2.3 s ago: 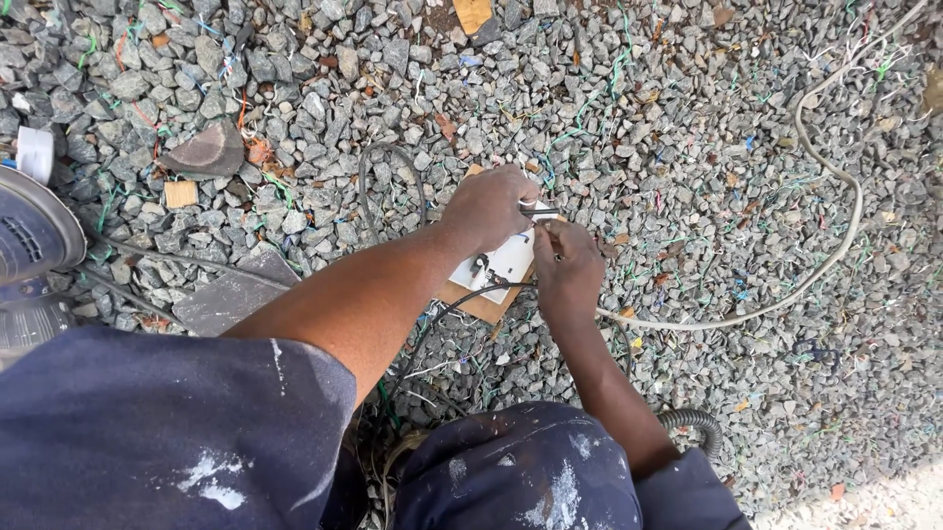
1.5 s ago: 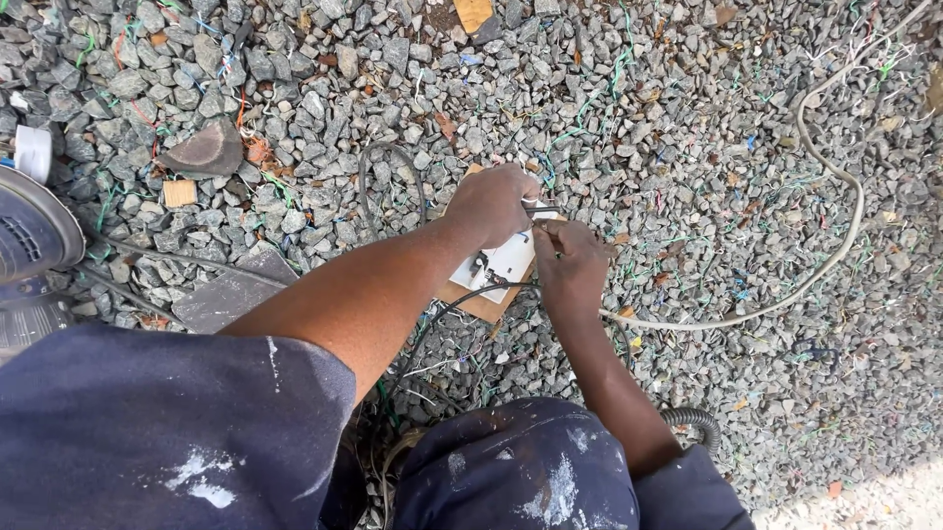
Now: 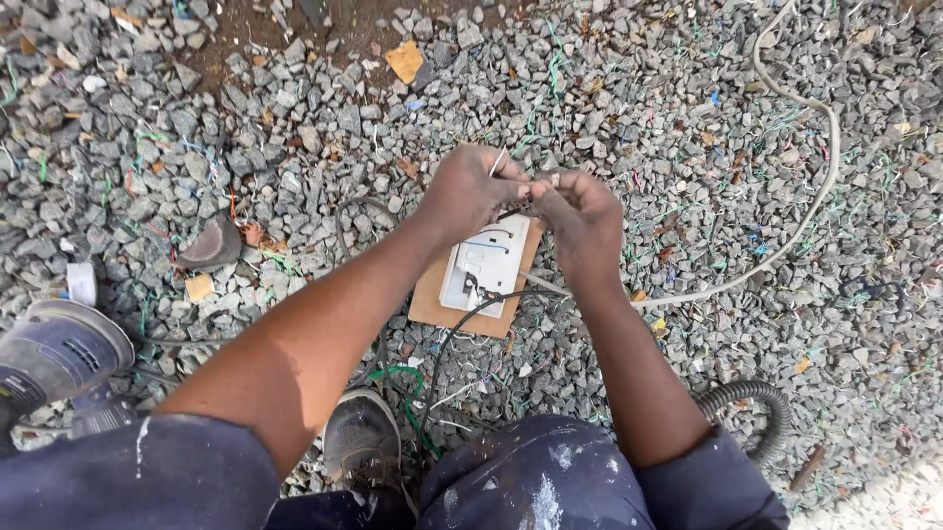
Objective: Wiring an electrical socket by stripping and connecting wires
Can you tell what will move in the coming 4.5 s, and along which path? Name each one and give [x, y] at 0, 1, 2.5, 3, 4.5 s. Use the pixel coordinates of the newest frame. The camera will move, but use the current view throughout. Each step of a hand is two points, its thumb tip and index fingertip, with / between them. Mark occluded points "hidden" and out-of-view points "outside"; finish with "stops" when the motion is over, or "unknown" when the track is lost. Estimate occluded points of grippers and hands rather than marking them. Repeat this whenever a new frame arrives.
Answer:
black power cord with bare wire ends: [380, 208] [397, 216] [387, 256] [389, 264] [416, 243]
small thin white stick: [498, 162] [534, 213] [442, 181] [455, 191] [509, 207]
left hand: [520, 189]/[525, 187] [544, 218]/[534, 230] [450, 176]/[463, 194] [461, 194]/[470, 205] [537, 217]/[537, 222]
right hand: [540, 190]/[541, 192] [548, 228]/[552, 235] [463, 183]/[473, 200] [478, 190]/[483, 208] [547, 224]/[547, 229]

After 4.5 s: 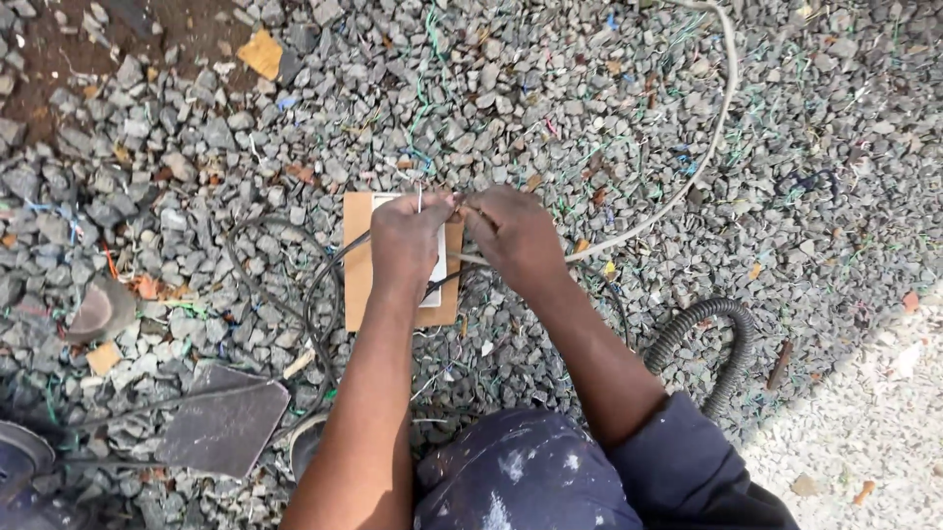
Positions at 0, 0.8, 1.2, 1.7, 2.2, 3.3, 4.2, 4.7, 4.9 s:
black power cord with bare wire ends: [330, 262] [338, 256] [331, 259] [323, 266] [317, 273] [310, 283] stops
small thin white stick: [420, 199] [437, 202] [444, 209] [428, 196] [395, 197] [399, 218] [407, 224] stops
left hand: [452, 201]/[454, 207] [467, 209]/[469, 203] [460, 209]/[467, 206] [449, 189]/[460, 181] [438, 189]/[435, 173] [419, 235]/[417, 226] [411, 243]/[416, 243] [409, 239]/[414, 241] [408, 234]/[412, 237]
right hand: [463, 206]/[466, 211] [474, 199]/[477, 214] [474, 201]/[472, 215] [494, 177]/[491, 187] [488, 183]/[486, 174] [457, 232]/[457, 227] [438, 233]/[441, 229] [429, 233]/[434, 234] [429, 235]/[436, 239]

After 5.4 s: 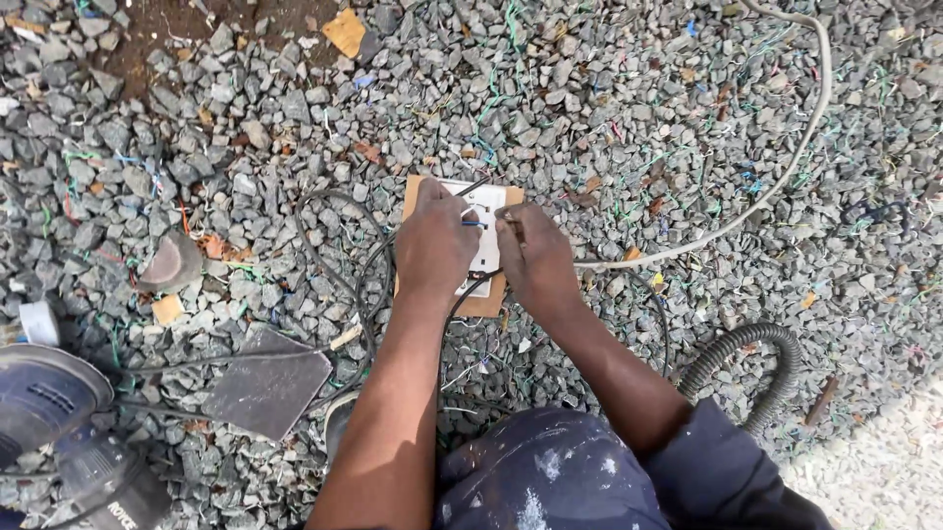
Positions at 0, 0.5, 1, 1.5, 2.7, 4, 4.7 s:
black power cord with bare wire ends: [374, 252] [375, 251] [373, 254] [373, 255] [378, 252] [378, 251] [375, 225]
left hand: [476, 232]/[473, 226] [483, 225]/[479, 223] [482, 230]/[480, 230] [473, 228]/[474, 225] [476, 227]/[476, 224] [476, 229]/[477, 226] [484, 222]/[487, 199]
right hand: [503, 226]/[507, 224] [514, 226]/[513, 214] [498, 221]/[498, 219] [487, 226]/[486, 226] [497, 230]/[497, 233] [492, 231]/[496, 238] [495, 239]/[496, 229]

